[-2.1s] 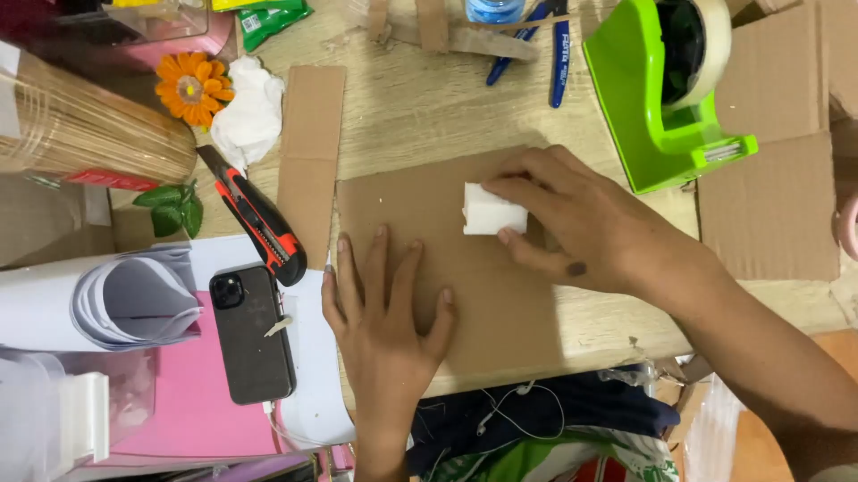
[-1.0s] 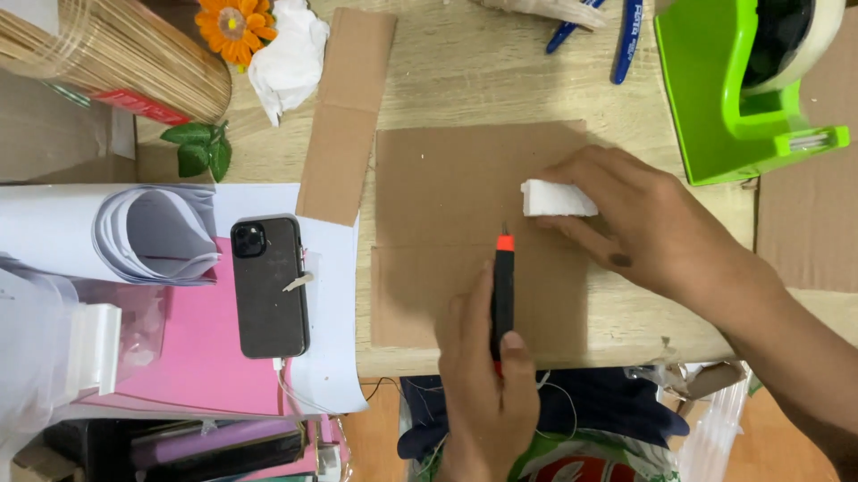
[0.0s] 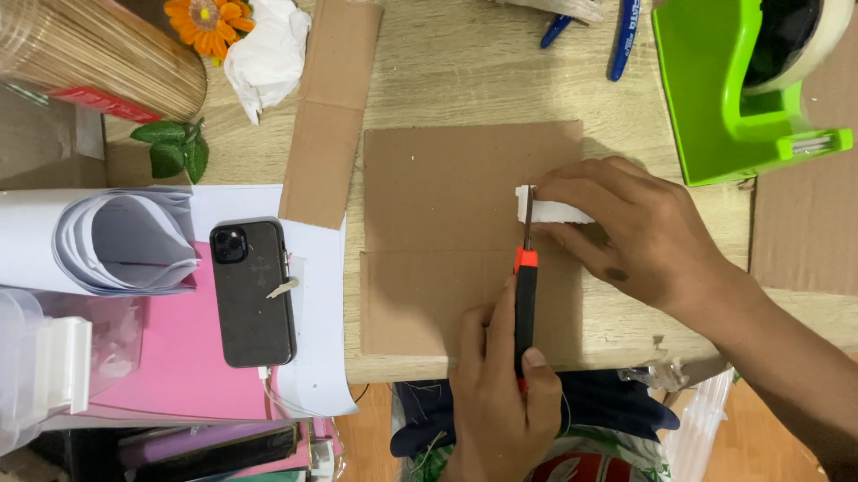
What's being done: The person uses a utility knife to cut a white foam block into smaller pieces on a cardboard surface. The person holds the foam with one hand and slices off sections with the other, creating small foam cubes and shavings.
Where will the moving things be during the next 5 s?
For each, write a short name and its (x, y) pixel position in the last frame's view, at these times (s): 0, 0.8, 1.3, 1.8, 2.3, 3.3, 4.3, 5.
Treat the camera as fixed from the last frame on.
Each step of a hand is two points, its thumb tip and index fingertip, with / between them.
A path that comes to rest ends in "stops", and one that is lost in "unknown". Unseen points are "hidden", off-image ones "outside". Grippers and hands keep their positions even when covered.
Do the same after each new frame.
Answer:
red and black utility knife: (526, 295) (528, 289) (527, 299) (526, 295) (524, 289) (520, 299) (517, 326) (457, 277)
white foam block: (554, 206) (555, 205) (557, 205) (555, 207) (555, 205) (554, 207) (553, 206) (558, 255)
left hand: (528, 353)/(515, 281) (534, 354)/(515, 275) (533, 363)/(514, 283) (530, 358)/(516, 279) (529, 346)/(516, 270) (526, 351)/(520, 286) (526, 380)/(510, 304) (524, 285)/(500, 245)
right hand: (543, 225)/(537, 197) (545, 223)/(543, 183) (546, 226)/(546, 183) (545, 223)/(544, 183) (541, 228)/(540, 181) (540, 222)/(539, 184) (536, 232)/(537, 182) (557, 283)/(587, 223)

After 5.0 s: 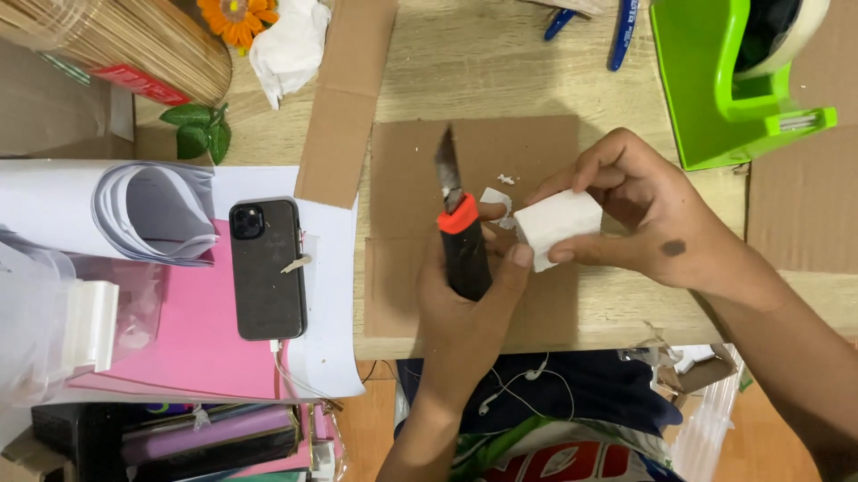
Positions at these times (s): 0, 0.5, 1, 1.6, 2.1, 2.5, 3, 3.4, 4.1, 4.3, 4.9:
red and black utility knife: (463, 241) (488, 231) (532, 286) (537, 295) (536, 295) (541, 288) (545, 275) (542, 278) (543, 276) stops
white foam block: (558, 225) (552, 196) (561, 193) (558, 192) (557, 195) (556, 196) (559, 198) stops
left hand: (526, 248)/(503, 215) (529, 243)/(513, 222) (536, 321)/(521, 256) (544, 330)/(527, 268) (542, 330)/(527, 267) (544, 324)/(529, 260) (551, 310)/(532, 248) (548, 315)/(529, 252) (548, 311)/(531, 251) stops
right hand: (556, 252)/(584, 194) (560, 240)/(556, 159) (572, 229)/(565, 160) (561, 230)/(563, 157) (558, 225)/(559, 163) (555, 228)/(557, 166) (556, 231)/(558, 169) (552, 233)/(562, 169) stops

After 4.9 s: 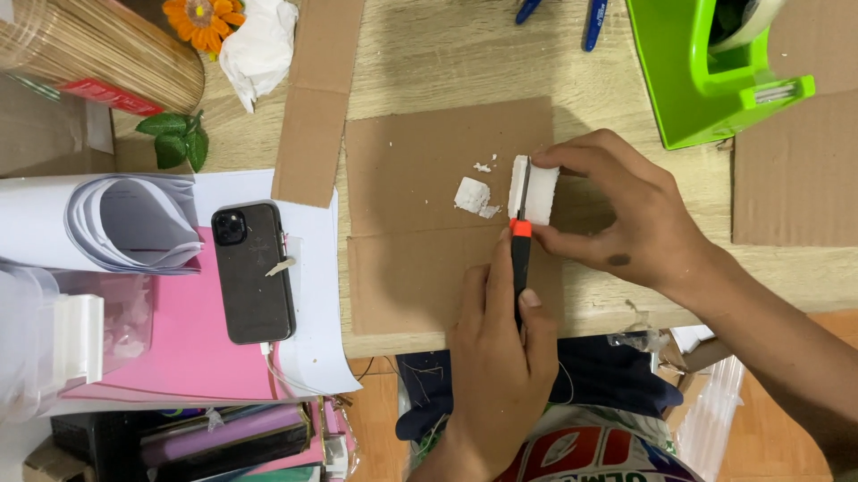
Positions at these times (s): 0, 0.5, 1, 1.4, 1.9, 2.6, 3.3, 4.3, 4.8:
red and black utility knife: (520, 260) (519, 267) (517, 274) (516, 279) (515, 291) (505, 301) (514, 279) (521, 254) (509, 272)
left hand: (525, 297)/(506, 234) (526, 304)/(506, 242) (523, 311)/(504, 249) (523, 317)/(504, 254) (521, 330)/(505, 268) (512, 345)/(496, 276) (521, 320)/(501, 256) (528, 291)/(507, 228) (514, 311)/(497, 246)
right hand: (535, 222)/(537, 159) (532, 226)/(535, 161) (530, 226)/(536, 161) (531, 226)/(535, 160) (532, 225)/(535, 161) (523, 238)/(534, 170) (532, 223)/(536, 184) (538, 209)/(543, 180) (550, 189)/(544, 162)

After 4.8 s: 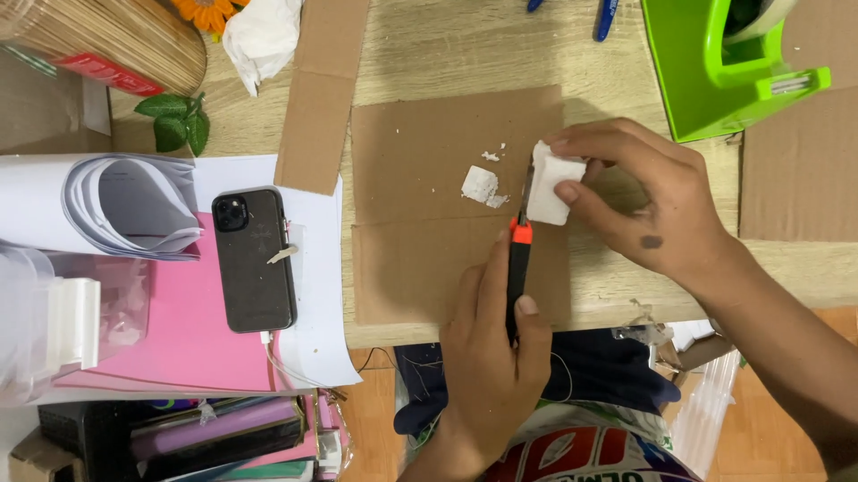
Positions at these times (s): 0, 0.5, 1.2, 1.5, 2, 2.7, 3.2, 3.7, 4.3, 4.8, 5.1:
red and black utility knife: (517, 262) (535, 252) (529, 250) (519, 245) (515, 260) (512, 348) (513, 334) (517, 323) stops
white foam block: (554, 185) (553, 180) (548, 177) (545, 178) (542, 177) (547, 230) (543, 242) (544, 242) (543, 243) (542, 240) (544, 235)
left hand: (522, 302)/(506, 236) (538, 294)/(522, 226) (536, 295)/(512, 228) (527, 297)/(527, 232) (525, 310)/(522, 247) (512, 395)/(513, 349) (514, 376)/(519, 334) (522, 364)/(525, 323) stops
right hand: (560, 179)/(556, 151) (556, 177)/(552, 149) (547, 213)/(543, 149) (550, 205)/(544, 149) (548, 211)/(546, 149) (542, 258)/(546, 191) (542, 257)/(537, 208) (540, 259)/(537, 206) (540, 258)/(536, 209) (540, 251)/(535, 207) (540, 244)/(534, 200)

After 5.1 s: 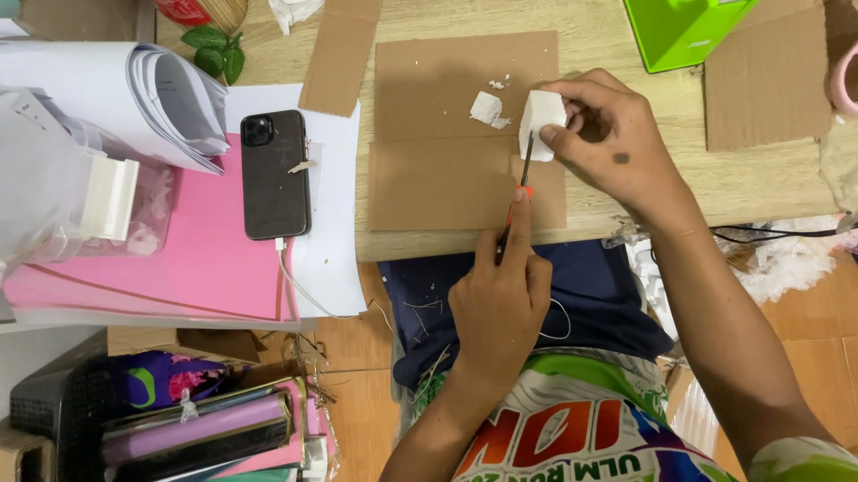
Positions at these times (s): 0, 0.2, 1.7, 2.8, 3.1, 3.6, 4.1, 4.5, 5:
red and black utility knife: (517, 206) (516, 209) (522, 181) (518, 184) (515, 194) (509, 235) (522, 164) (522, 166) (518, 171)
left hand: (521, 254)/(522, 197) (521, 256)/(522, 198) (523, 235)/(526, 174) (521, 235)/(521, 174) (520, 246)/(519, 190) (516, 285)/(513, 225) (532, 216)/(530, 154) (531, 218)/(530, 156) (529, 220)/(524, 160)
right hand: (540, 126)/(534, 95) (540, 124)/(534, 95) (534, 164)/(540, 104) (536, 162)/(540, 115) (531, 165)/(540, 114) (535, 162)/(547, 114) (529, 160)/(550, 114) (530, 163)/(548, 114) (530, 171)/(544, 121)

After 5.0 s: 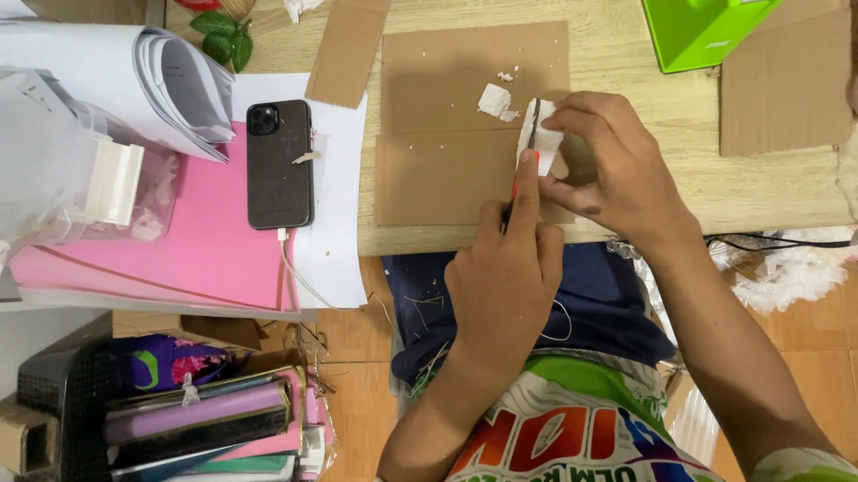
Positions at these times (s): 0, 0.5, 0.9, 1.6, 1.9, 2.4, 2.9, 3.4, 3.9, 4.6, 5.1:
red and black utility knife: (523, 171) (518, 189) (514, 205) (526, 189) (527, 179) (504, 189) (496, 183) (523, 189) (525, 206) (515, 208) (514, 211)
left hand: (532, 221)/(530, 161) (524, 239)/(523, 179) (520, 252)/(521, 194) (525, 246)/(526, 182) (529, 233)/(530, 170) (544, 238)/(475, 160) (489, 210)/(479, 167) (519, 217)/(518, 175) (512, 217)/(519, 245) (521, 238)/(508, 204) (522, 243)/(510, 208)
right hand: (535, 171)/(552, 121) (534, 167)/(549, 118) (538, 161)/(551, 113) (544, 163)/(552, 98) (543, 163)/(553, 99) (541, 154)/(552, 87) (543, 154)/(552, 86) (544, 158)/(562, 96) (546, 162)/(561, 103) (539, 156)/(553, 91) (540, 155)/(552, 91)

